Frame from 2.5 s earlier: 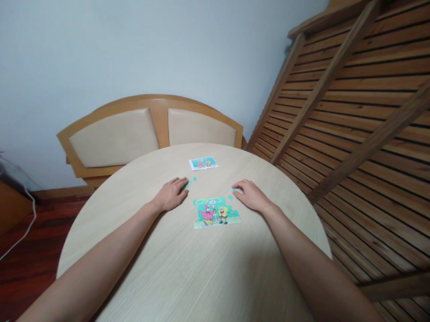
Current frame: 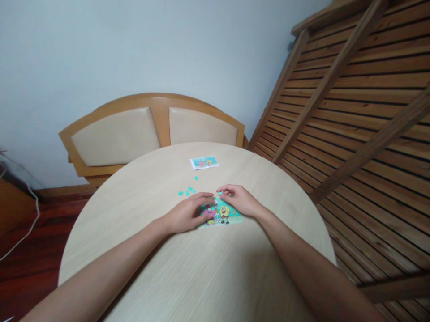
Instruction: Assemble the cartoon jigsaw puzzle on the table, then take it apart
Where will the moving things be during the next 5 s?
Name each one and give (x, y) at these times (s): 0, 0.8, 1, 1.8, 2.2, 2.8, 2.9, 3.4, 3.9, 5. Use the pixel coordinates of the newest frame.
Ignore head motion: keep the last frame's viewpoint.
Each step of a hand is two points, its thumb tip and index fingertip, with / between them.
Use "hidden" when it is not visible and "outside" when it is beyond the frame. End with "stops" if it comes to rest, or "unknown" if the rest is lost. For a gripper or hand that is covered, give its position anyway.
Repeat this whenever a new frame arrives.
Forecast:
turquoise puzzle piece: (193, 191) (193, 191) (193, 191) (193, 191) (194, 192) (194, 196) (194, 196) (201, 195) (209, 196) (224, 193)
left hand: (212, 217)/(217, 205) (211, 228)/(220, 213) (211, 227)/(220, 213) (193, 195)/(196, 192) (193, 196)/(194, 196) (193, 197)/(194, 197) (193, 197)/(194, 197) (200, 194)/(201, 196) (210, 198)/(210, 198) (213, 221)/(221, 208)
right hand: (220, 197)/(215, 193) (227, 197)/(226, 197) (227, 198)/(226, 199) (229, 196)/(226, 196) (230, 195)/(228, 195) (231, 193)/(229, 194) (230, 193)/(228, 195) (219, 197)/(216, 196) (210, 199)/(207, 193) (224, 194)/(222, 192)

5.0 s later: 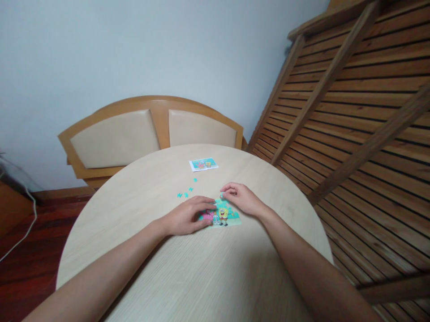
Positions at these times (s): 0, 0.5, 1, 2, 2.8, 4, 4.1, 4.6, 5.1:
turquoise puzzle piece: (222, 195) (232, 197) (229, 198) (229, 199) hidden hidden hidden hidden hidden
turquoise puzzle piece: (196, 180) (196, 180) (196, 180) (196, 180) (196, 180) (195, 192) (195, 192) (197, 191) (212, 195)
left hand: (211, 223)/(219, 210) (210, 232)/(220, 217) (209, 233)/(219, 217) (211, 232)/(219, 217) (202, 198)/(200, 186) (194, 194)/(197, 191) (196, 194)/(195, 192) (196, 194)/(196, 192) (212, 196)/(211, 197)
right hand: (222, 195)/(220, 194) (231, 197)/(230, 197) (230, 198)/(228, 199) (232, 201)/(230, 202) (235, 198)/(229, 198) (234, 196)/(228, 196) (234, 196)/(228, 196) (234, 196)/(228, 196) (211, 197)/(210, 195)

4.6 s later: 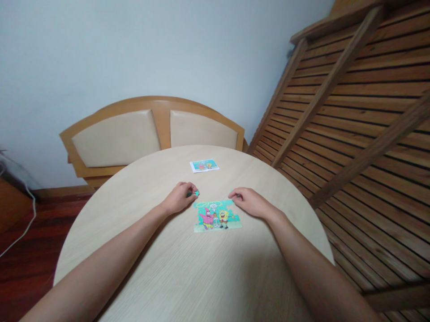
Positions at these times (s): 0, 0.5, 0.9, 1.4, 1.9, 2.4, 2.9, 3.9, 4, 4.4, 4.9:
turquoise puzzle piece: (197, 193) (212, 197) (236, 202) (232, 204) (232, 204) (232, 207) (232, 206) hidden hidden hidden hidden
left hand: (196, 195)/(196, 193) (212, 199)/(211, 199) (220, 223)/(224, 210) (218, 223)/(223, 210) (218, 223)/(223, 210) (219, 223)/(224, 210) (219, 223)/(223, 211) (210, 206)/(215, 203) (198, 198)/(199, 198) (186, 199)/(184, 198) (184, 200)/(184, 203)
right hand: (235, 199)/(228, 199) (211, 199)/(210, 198) (235, 203)/(235, 201) (234, 205)/(235, 206) (234, 206)/(234, 206) (232, 210)/(235, 207) (232, 208)/(234, 209) (234, 206)/(230, 202) (233, 205)/(230, 202) stops

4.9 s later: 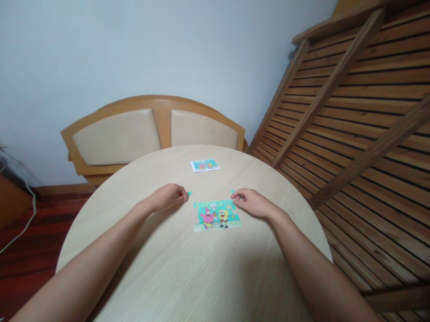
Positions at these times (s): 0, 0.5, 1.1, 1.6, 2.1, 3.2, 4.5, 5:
turquoise puzzle piece: (187, 197) (193, 201) (196, 207) (198, 211) (198, 211) hidden hidden hidden
left hand: (185, 199)/(185, 202) (193, 205)/(190, 208) (194, 210)/(190, 213) (195, 214)/(194, 216) (197, 212)/(195, 214) (191, 202)/(188, 202) (183, 204)/(182, 204) (189, 206)/(188, 203)
right hand: (235, 201)/(231, 200) (235, 201)/(231, 200) (235, 201)/(231, 200) (235, 201)/(231, 200) (235, 201)/(231, 200) (216, 222)/(211, 204) (215, 217)/(212, 202) (215, 217)/(212, 202)

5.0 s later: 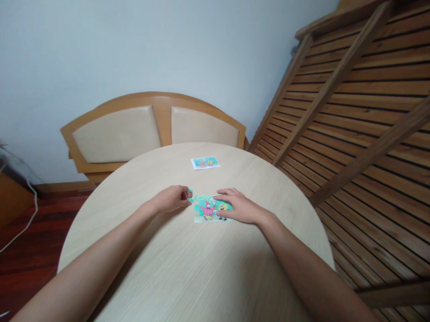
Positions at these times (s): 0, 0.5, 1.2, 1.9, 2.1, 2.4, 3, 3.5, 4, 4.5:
turquoise puzzle piece: (191, 200) (192, 200) (196, 203) (212, 199) (227, 192) (233, 194) (234, 197) (235, 198) (227, 195) (203, 203)
left hand: (190, 203)/(189, 200) (190, 203)/(191, 201) (198, 201)/(194, 206) (213, 198)/(210, 199) (216, 210)/(218, 203) (215, 218)/(221, 211) (210, 218)/(218, 208) (209, 223)/(217, 211) (212, 208)/(215, 206) (202, 207)/(200, 210)
right hand: (216, 214)/(212, 199) (216, 214)/(212, 198) (216, 215)/(212, 199) (211, 203)/(210, 199) (225, 196)/(225, 193) (233, 194)/(233, 192) (233, 199)/(235, 198) (235, 199)/(233, 198) (227, 198)/(225, 195) (206, 209)/(204, 203)

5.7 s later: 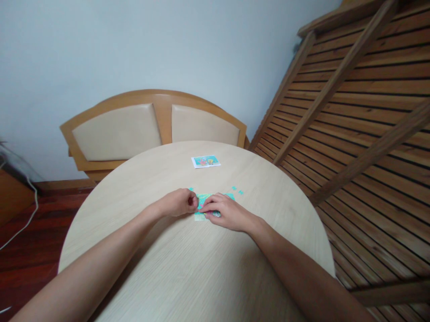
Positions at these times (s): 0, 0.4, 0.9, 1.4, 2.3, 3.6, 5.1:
turquoise puzzle piece: (191, 189) (191, 189) (192, 195) (190, 196) (200, 197) hidden hidden
left hand: (195, 208)/(194, 210) (189, 190)/(189, 189) (189, 194)/(193, 195) (188, 196)/(191, 196) (200, 197)/(198, 200) (197, 197)/(197, 194) (216, 225)/(223, 207)
right hand: (207, 216)/(199, 214) (207, 216)/(199, 214) (208, 217)/(199, 215) (208, 217)/(199, 215) (208, 217)/(199, 212) (237, 188)/(235, 185) (244, 193)/(243, 192)

